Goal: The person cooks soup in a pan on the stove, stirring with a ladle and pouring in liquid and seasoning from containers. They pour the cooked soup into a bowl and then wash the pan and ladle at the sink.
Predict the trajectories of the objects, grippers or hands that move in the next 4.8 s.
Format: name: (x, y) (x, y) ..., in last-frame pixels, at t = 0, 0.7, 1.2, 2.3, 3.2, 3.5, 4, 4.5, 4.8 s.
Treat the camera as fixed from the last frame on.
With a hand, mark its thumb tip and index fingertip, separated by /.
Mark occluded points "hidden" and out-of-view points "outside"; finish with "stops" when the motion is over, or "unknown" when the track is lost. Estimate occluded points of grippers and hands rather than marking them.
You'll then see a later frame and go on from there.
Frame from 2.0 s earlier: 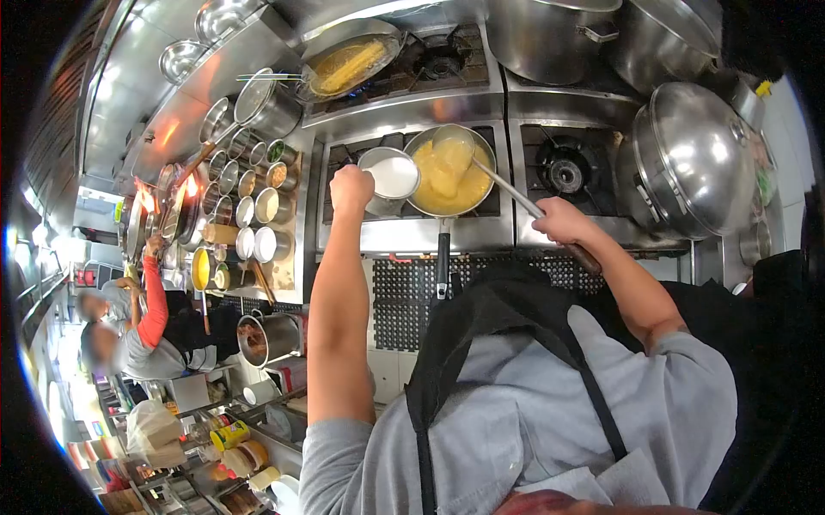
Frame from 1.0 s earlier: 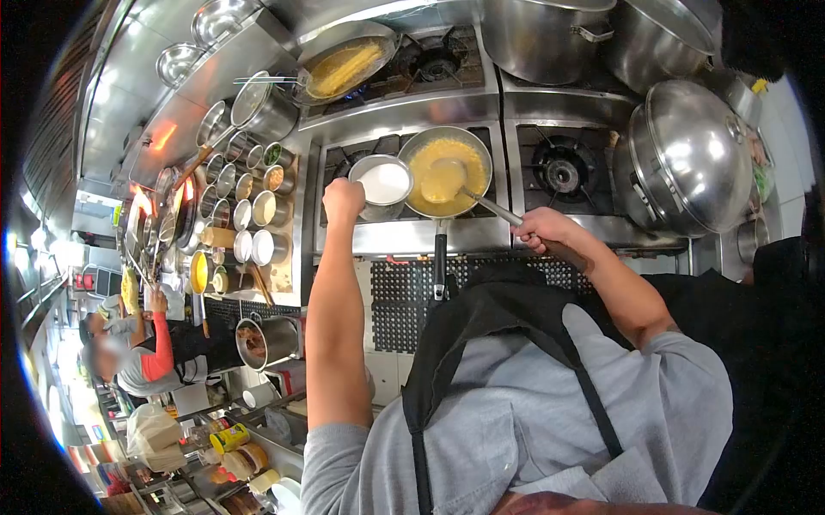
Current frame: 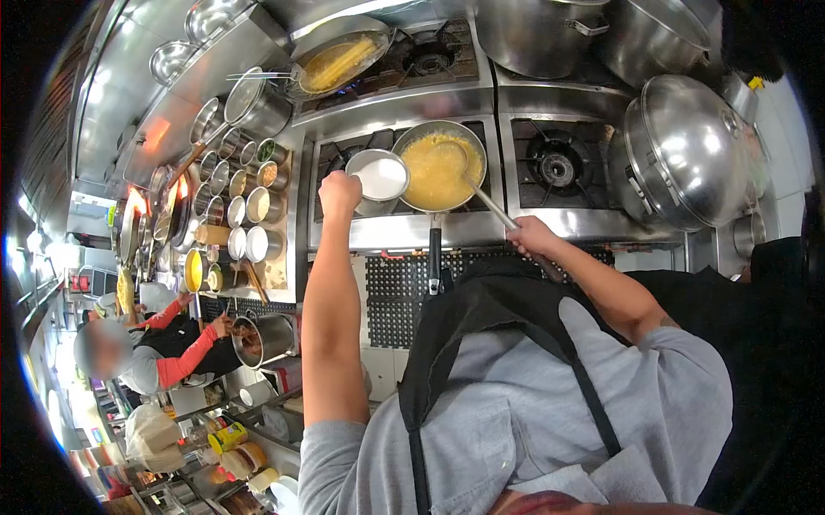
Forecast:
long-handled steel ladle: (492, 206) (494, 176) (481, 197) (478, 190) (493, 176) (488, 194) (487, 187) (479, 183) (467, 211)
steel container of white liquid: (376, 179) (375, 178) (374, 180) (375, 173) (380, 172) (378, 173) (372, 173) (345, 237) (298, 297)
left hand: (350, 179)/(346, 184) (348, 178)/(343, 182) (348, 178)/(343, 181) (348, 172)/(344, 176) (353, 170)/(349, 175) (352, 170)/(347, 173) (347, 186)/(349, 198) (322, 265)/(330, 269) (290, 321)/(297, 321)
right hand: (507, 233)/(514, 239) (527, 218)/(535, 215) (500, 230)/(505, 224) (504, 222)/(507, 216) (524, 214)/(527, 205) (510, 226)/(513, 224) (517, 213)/(530, 217) (506, 214)/(507, 205) (492, 231)/(499, 234)

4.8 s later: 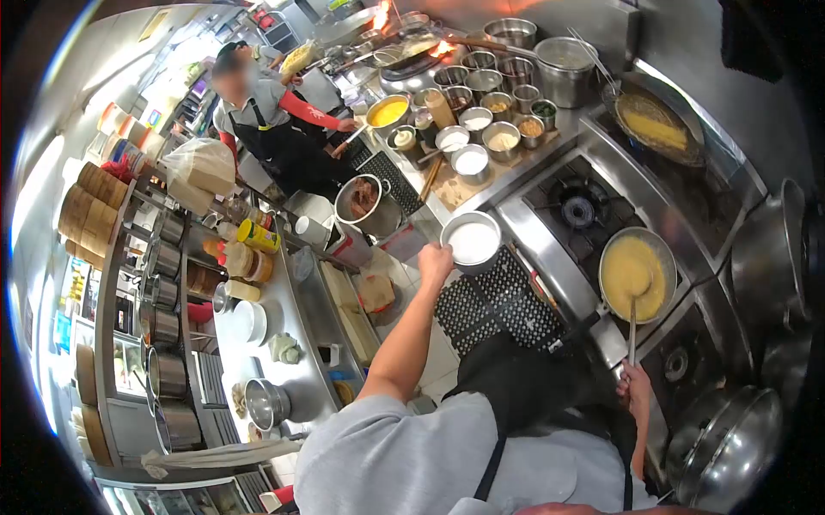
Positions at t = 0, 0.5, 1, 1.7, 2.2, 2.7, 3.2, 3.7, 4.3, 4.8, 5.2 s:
long-handled steel ladle: (632, 335) (647, 328) (628, 323) (653, 318) (639, 322) (643, 337) (653, 315) (680, 306) (680, 333) (642, 358) (652, 345)
steel container of white liquid: (472, 241) (438, 195) stops
left hand: (446, 247)/(448, 252) (424, 216)/(421, 219) (515, 280)/(517, 285) (555, 298)/(552, 296) (494, 324)/(488, 322) (414, 325)/(411, 325) (425, 358)/(421, 357) (444, 351)/(441, 350) (444, 363)/(442, 362) stops
right hand: (628, 365)/(628, 371) (637, 364)/(636, 371) (604, 362)/(608, 363) (639, 363)/(645, 364) (621, 360)/(630, 360) (638, 366)/(638, 373) (654, 365)/(662, 354) (690, 343)/(694, 335) (678, 376)/(684, 373) (645, 384)/(645, 396) (649, 371)/(650, 384)

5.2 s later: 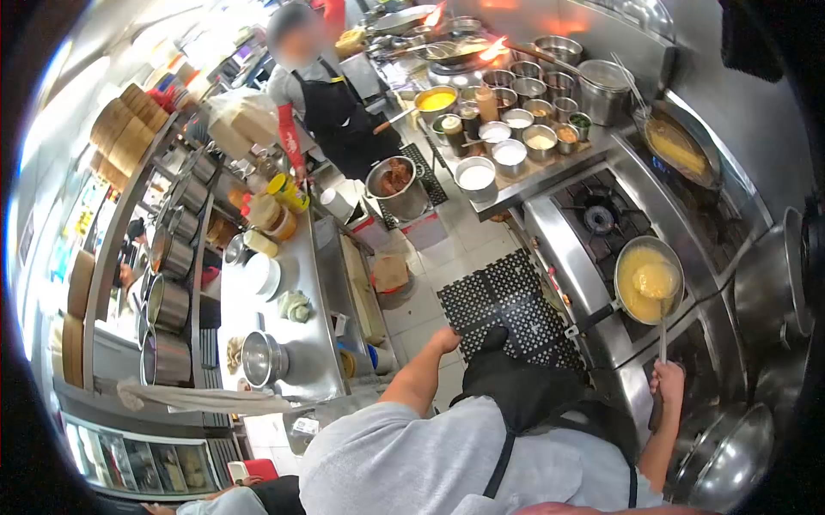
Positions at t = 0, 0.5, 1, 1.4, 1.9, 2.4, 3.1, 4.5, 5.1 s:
long-handled steel ladle: (663, 335) (661, 323) (646, 327) (667, 329) (655, 323) (667, 333) (670, 324) (649, 333) (678, 331)
left hand: (463, 339)/(457, 336) (442, 353)/(439, 355) (451, 351)/(447, 352) (446, 348)/(440, 346) (444, 345)/(442, 344) (454, 345)/(450, 344) stops
right hand: (659, 360)/(659, 372) (652, 358)/(658, 356) (649, 344)/(645, 349) (657, 360)/(657, 361) (638, 357)/(643, 360) (654, 362)/(654, 372) (658, 361)/(662, 359) (631, 365)/(635, 365) (660, 376)/(664, 376)

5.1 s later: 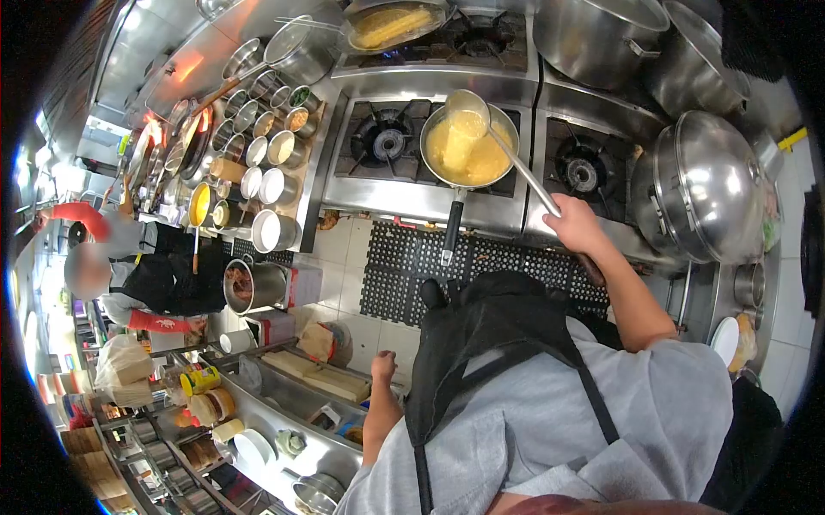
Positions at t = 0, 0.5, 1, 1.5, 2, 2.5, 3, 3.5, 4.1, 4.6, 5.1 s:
long-handled steel ladle: (522, 167) (524, 166) (515, 189) (514, 164) (514, 195) (535, 163) (516, 165) (519, 189) (508, 160) (471, 184) (508, 166)
steel container of white liquid: (271, 232) (271, 232) (271, 232) (271, 232) (271, 232) (271, 232) (271, 232) (271, 232) (271, 232) (267, 230) (320, 196)
left hand: (392, 352)/(392, 353) (390, 347)/(389, 347) (391, 353)/(389, 352) (396, 350)/(392, 351) (397, 357)/(396, 358) (395, 346)/(394, 346) (393, 350)/(393, 351) (399, 350)/(397, 351) (260, 253)/(278, 256) (258, 247)/(262, 249) (295, 210)/(296, 216)
right hand: (547, 218)/(553, 212) (543, 209)/(547, 199) (535, 214)/(545, 224) (545, 202)/(544, 184) (528, 213)/(543, 224) (555, 209)/(562, 211) (540, 206)/(543, 195) (531, 217)/(538, 223) (528, 201)/(533, 183) (491, 209)/(497, 212) (537, 203)/(535, 189)

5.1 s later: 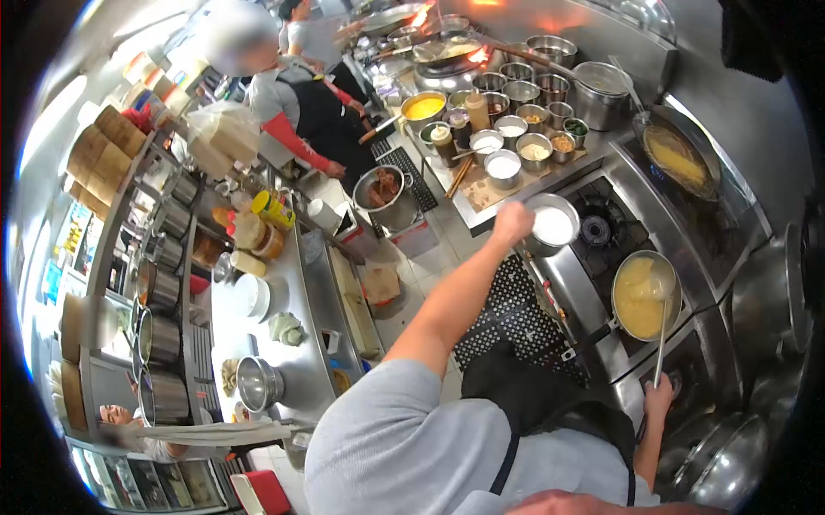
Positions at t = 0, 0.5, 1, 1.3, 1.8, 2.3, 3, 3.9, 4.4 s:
long-handled steel ladle: (661, 342) (654, 367) (677, 357) (652, 350) (673, 370) (660, 347) (678, 356) (659, 340) (669, 336)
steel container of white liquid: (549, 224) (615, 257) (630, 263) (631, 265) (636, 265) (637, 264) (572, 247) (471, 190) (472, 189)
left hand: (527, 214)/(520, 216) (610, 244)/(598, 241) (630, 248)/(618, 242) (632, 250)/(622, 244) (640, 250)/(630, 244) (639, 248)/(629, 242) (551, 247)/(549, 253) (456, 201)/(460, 210) (461, 373)/(451, 370)
right hand: (651, 383)/(658, 373) (648, 388)/(644, 401) (660, 398)/(664, 396) (636, 382)/(638, 384) (660, 396)/(659, 402) (643, 381)/(647, 380) (669, 391)/(672, 391) (656, 378)/(655, 381) (659, 377)/(666, 370)

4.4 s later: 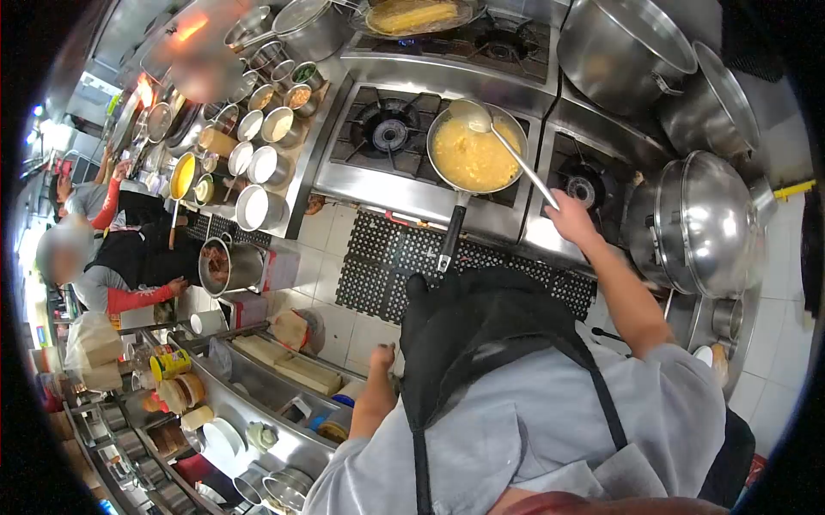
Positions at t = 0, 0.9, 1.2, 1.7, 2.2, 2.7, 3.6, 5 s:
long-handled steel ladle: (523, 166) (548, 181) (538, 175) (540, 211) (543, 178) (549, 167) (534, 186) (509, 226)
left hand: (394, 344)/(386, 348) (393, 351)/(387, 353) (388, 351)/(382, 353) (394, 342)/(389, 344) (394, 313)/(395, 315) (459, 243)/(437, 237) (378, 371)/(374, 378) outside
right hand: (548, 209)/(551, 196) (571, 233)/(573, 220) (562, 222)/(564, 202) (552, 223)/(562, 235) (569, 223)/(570, 211) (579, 202)/(577, 190) (556, 221)/(550, 200) (517, 232)/(518, 238)

